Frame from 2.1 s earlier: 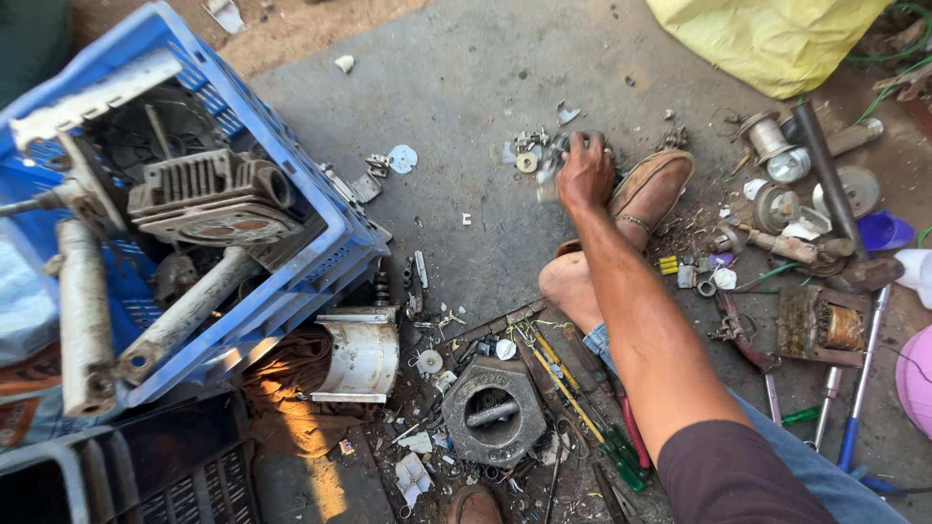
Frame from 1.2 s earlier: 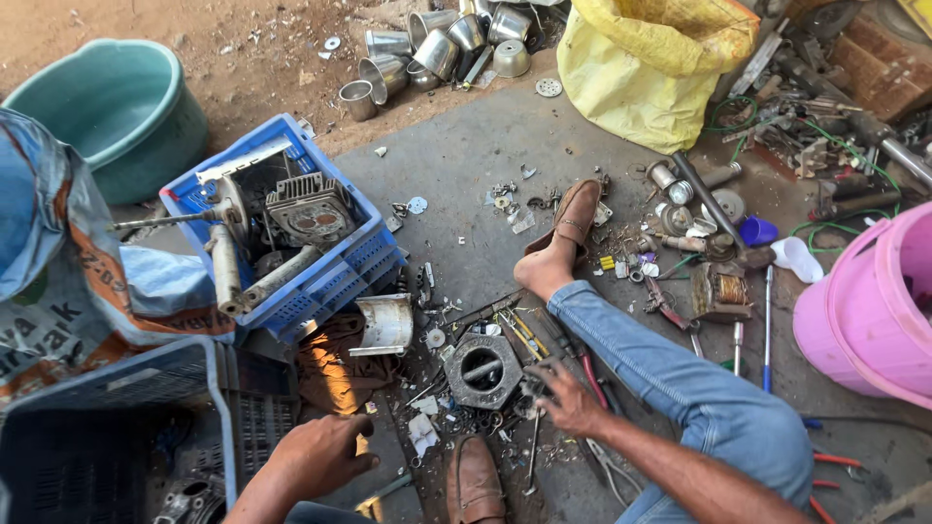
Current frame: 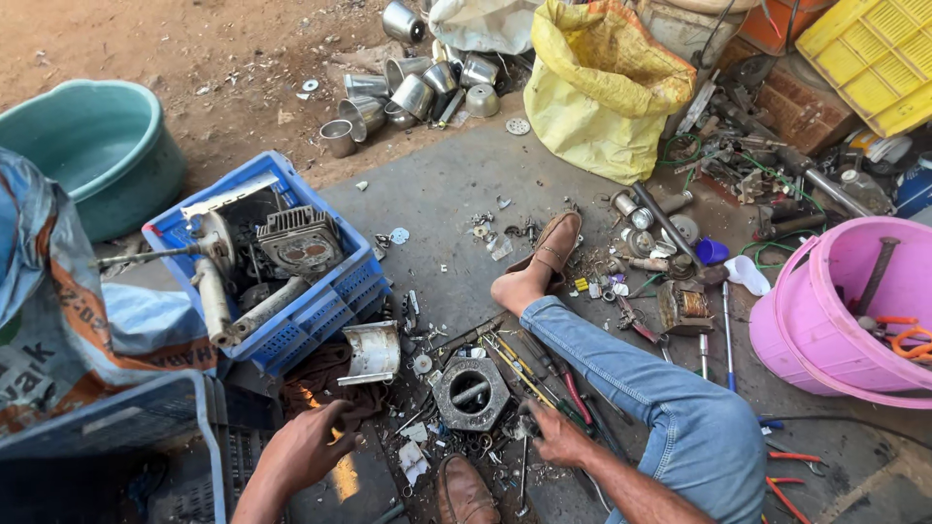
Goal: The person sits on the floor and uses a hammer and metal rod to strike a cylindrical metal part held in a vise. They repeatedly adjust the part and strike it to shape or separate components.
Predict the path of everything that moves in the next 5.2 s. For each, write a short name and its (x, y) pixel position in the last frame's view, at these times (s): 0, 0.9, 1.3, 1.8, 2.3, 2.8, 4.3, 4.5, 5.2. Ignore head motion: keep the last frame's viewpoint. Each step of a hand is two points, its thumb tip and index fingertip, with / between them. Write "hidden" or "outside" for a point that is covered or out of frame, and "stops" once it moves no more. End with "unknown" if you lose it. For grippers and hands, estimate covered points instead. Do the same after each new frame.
left hand: (359, 438)/(344, 401) (360, 451)/(343, 415) (365, 451)/(348, 416) (369, 445)/(350, 413) (366, 449)/(349, 417) (369, 440)/(350, 409) (380, 440)/(366, 410) stops
right hand: (538, 441)/(529, 397) (547, 448)/(528, 414) (549, 447)/(532, 415) (553, 448)/(532, 409) (553, 455)/(532, 420) (560, 463)/(534, 438) (561, 463)/(545, 441) (561, 463)/(544, 429) (558, 468)/(547, 447)

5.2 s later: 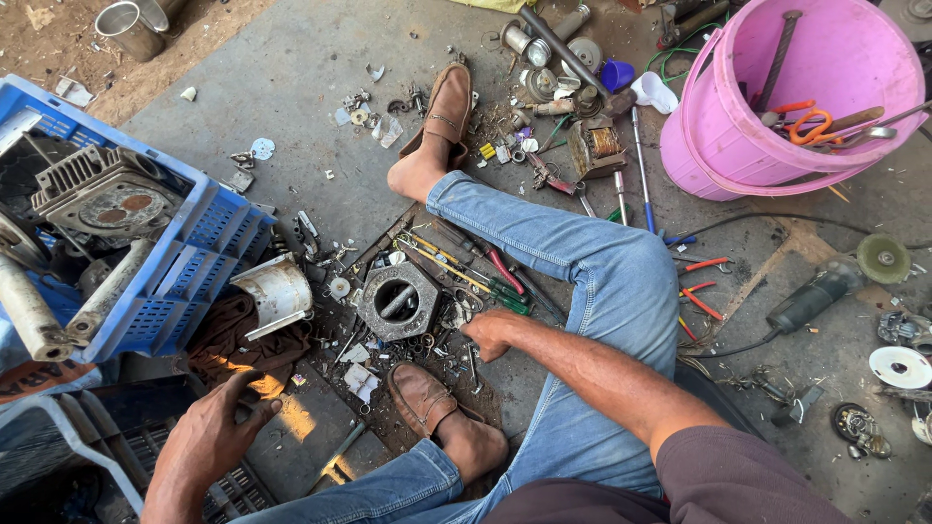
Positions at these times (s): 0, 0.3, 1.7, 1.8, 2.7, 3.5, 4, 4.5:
small cylindrical metal part with bracket: (456, 313) (452, 312) (398, 342) (399, 342) (405, 343) (404, 336) (402, 332) (402, 328)
left hand: (276, 404)/(254, 375) (281, 403)/(259, 376) (398, 346)/(385, 337) (397, 346)/(383, 339) (405, 348)/(386, 336) (402, 345)/(386, 326) stops
right hand: (489, 353)/(475, 336) (481, 355)/(467, 329) (409, 364)/(389, 326) (410, 362)/(390, 326) (408, 366)/(399, 335) (407, 363)/(397, 321) (410, 349)/(402, 319) (410, 341)/(404, 314)

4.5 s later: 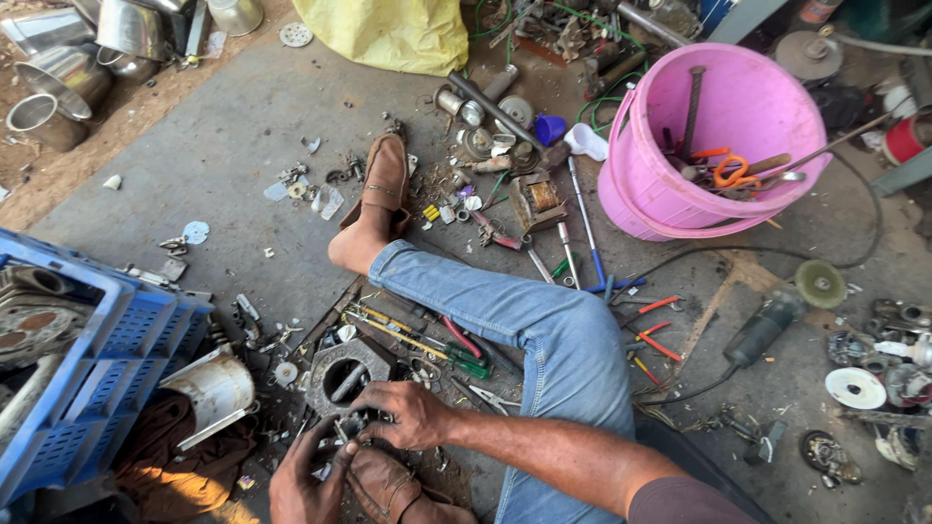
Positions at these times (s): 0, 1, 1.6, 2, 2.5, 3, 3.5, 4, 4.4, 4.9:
small cylindrical metal part with bracket: (351, 425) (360, 427) (359, 432) (360, 440) (365, 429) (361, 434) (363, 434) (357, 439) (356, 444) (368, 448)
left hand: (353, 444)/(332, 418) (351, 460)/(321, 416) (351, 461)/(325, 430) (359, 462)/(330, 430) (354, 460)/(326, 426) (350, 461)/(326, 424) (348, 461)/(324, 428) (349, 461)/(328, 429) (343, 463)/(328, 434) (357, 470)/(341, 448)
right hand: (360, 442)/(352, 410) (365, 455)/(349, 411) (368, 449)/(350, 409) (373, 447)/(348, 418) (367, 457)/(351, 412) (364, 465)/(346, 417) (365, 468)/(346, 418) (361, 470)/(345, 422) (362, 473)/(339, 430) (377, 471)/(360, 436)

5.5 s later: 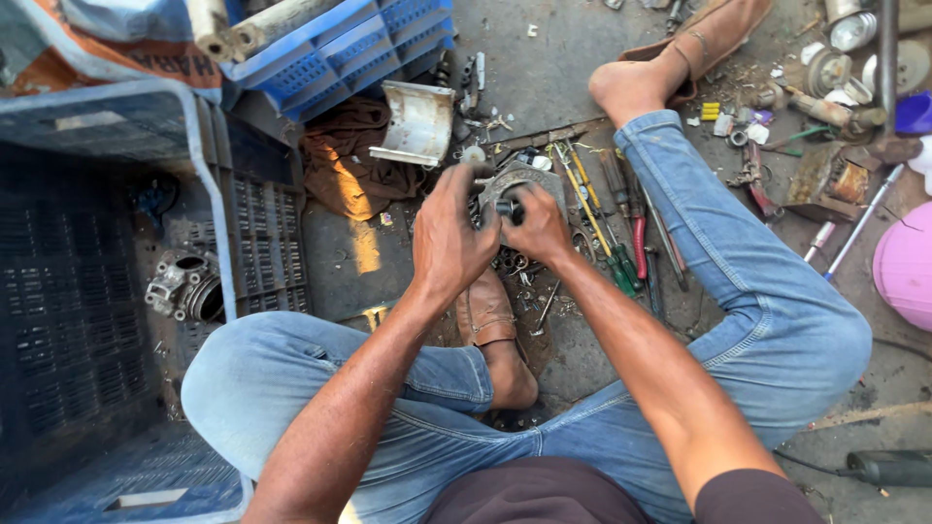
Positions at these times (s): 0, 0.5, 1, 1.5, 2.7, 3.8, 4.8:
small cylindrical metal part with bracket: (502, 208) (486, 203) (489, 196) (482, 190) stops
thin flat metal strip: hidden hidden hidden hidden (634, 162) (408, 111) (336, 177)
small black piece: hidden hidden (605, 212) hidden hidden (680, 357) (827, 368)
left hand: (489, 205)/(485, 170) (467, 195)/(468, 163) (475, 197)/(472, 168) (491, 227)/(505, 203) (605, 190)/(636, 162) (426, 108)/(460, 79) (340, 142)/(352, 127)
right hand: (503, 216)/(509, 196) (485, 201)/(490, 183) (586, 220)/(607, 198) (622, 230)/(679, 225) (630, 242)/(685, 233) (647, 343)/(663, 330) (821, 359)/(838, 358)

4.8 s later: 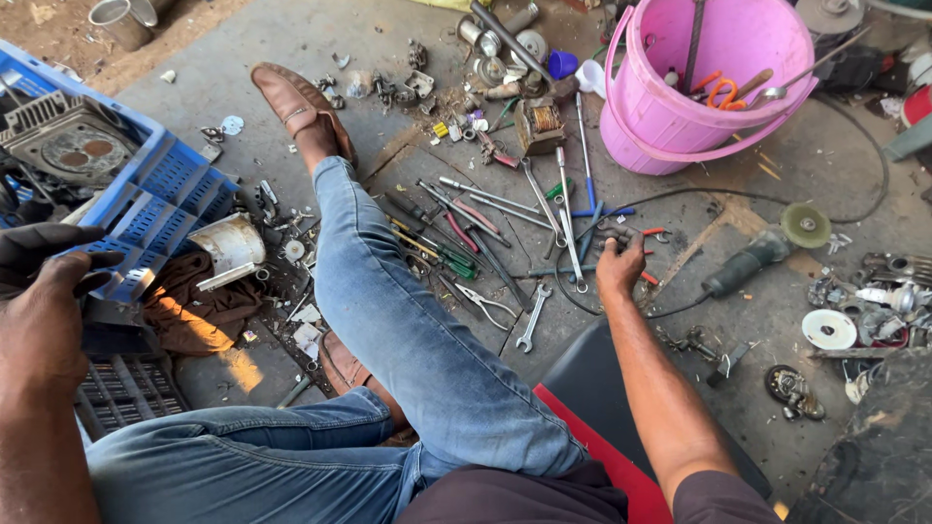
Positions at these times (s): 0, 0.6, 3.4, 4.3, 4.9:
steel chisel rod: (501, 268) (501, 268) (190, 304) (83, 388) (135, 399)
small black piece: (617, 243) (556, 262) (680, 190) (412, 176) (588, 70)
left hand: (81, 256)/(82, 243) (90, 268)/(105, 246) (219, 230)/(213, 234) (97, 289)/(87, 275) (162, 317)/(152, 307)
right hand: (611, 241)/(617, 232) (549, 262)/(556, 251) (662, 186)/(665, 187) (407, 181)/(403, 173) (584, 81)/(580, 78)

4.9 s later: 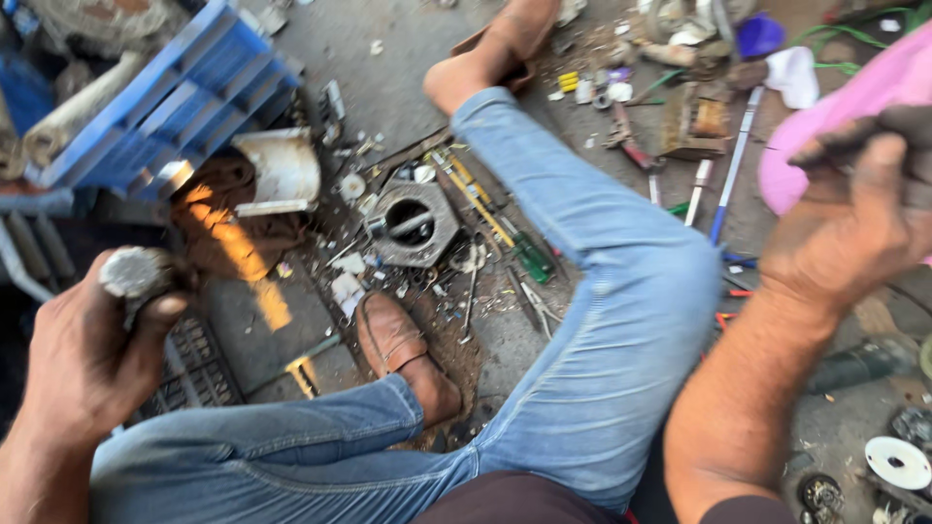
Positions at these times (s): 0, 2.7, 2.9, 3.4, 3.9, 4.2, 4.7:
metal-handled hammer: hidden (679, 197) (671, 189) (720, 189) (736, 331) (556, 332) (490, 304)
steel chisel rod: (149, 295) hidden (167, 303) (145, 362) (146, 507) (203, 456) (285, 244)
right hand: (872, 147)/(863, 135) (668, 241)/(658, 211) (650, 231)/(649, 215) (697, 193)/(698, 199) (693, 353)/(690, 306) (521, 337)/(521, 310) (462, 306)/(471, 298)

